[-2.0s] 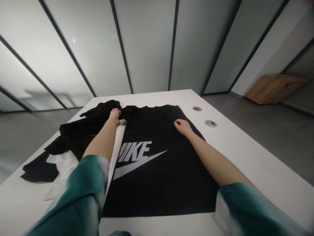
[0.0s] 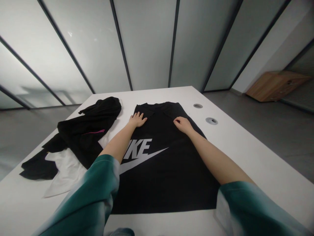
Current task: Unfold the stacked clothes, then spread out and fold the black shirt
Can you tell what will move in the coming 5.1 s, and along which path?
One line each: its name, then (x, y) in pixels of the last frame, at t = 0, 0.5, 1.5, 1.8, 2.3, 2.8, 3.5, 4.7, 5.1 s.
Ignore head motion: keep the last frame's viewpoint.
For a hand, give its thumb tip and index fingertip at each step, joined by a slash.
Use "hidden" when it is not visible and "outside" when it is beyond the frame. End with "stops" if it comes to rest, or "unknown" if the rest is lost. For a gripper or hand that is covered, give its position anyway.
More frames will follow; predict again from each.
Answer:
black Nike T-shirt: (160, 151) (160, 150) (164, 149) (162, 143) (160, 140) (160, 138) (159, 130) (157, 121) (158, 121)
left hand: (147, 118)/(143, 113) (149, 117)/(144, 113) (149, 128)/(143, 121) (145, 125)/(139, 118) (133, 127)/(133, 123) (125, 142)/(126, 136) (129, 141)/(129, 138) (126, 142)/(129, 136) (122, 141)/(127, 135)
right hand: (175, 122)/(173, 124) (175, 121)/(173, 124) (178, 130)/(180, 122) (171, 126)/(174, 119) (183, 124)/(182, 122) (192, 134)/(191, 131) (189, 134)/(188, 133) (191, 136)/(187, 132) (199, 133)/(193, 130)

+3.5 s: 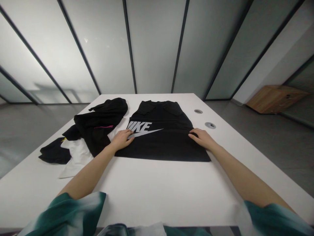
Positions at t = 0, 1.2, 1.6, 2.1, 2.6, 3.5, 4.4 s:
black Nike T-shirt: (161, 130) (160, 122) (161, 122) (164, 127) (158, 124) (160, 134) (159, 134)
left hand: (133, 138)/(134, 135) (131, 138)/(134, 134) (127, 137)/(132, 133) (128, 120)/(128, 121) (137, 124)/(138, 121) (131, 121)/(131, 122) (127, 125)/(125, 125)
right hand: (189, 135)/(188, 135) (191, 138)/(187, 134) (198, 135)/(193, 132) (200, 117)/(198, 116) (180, 123)/(177, 120) (185, 121)/(184, 120) (188, 123)/(184, 123)

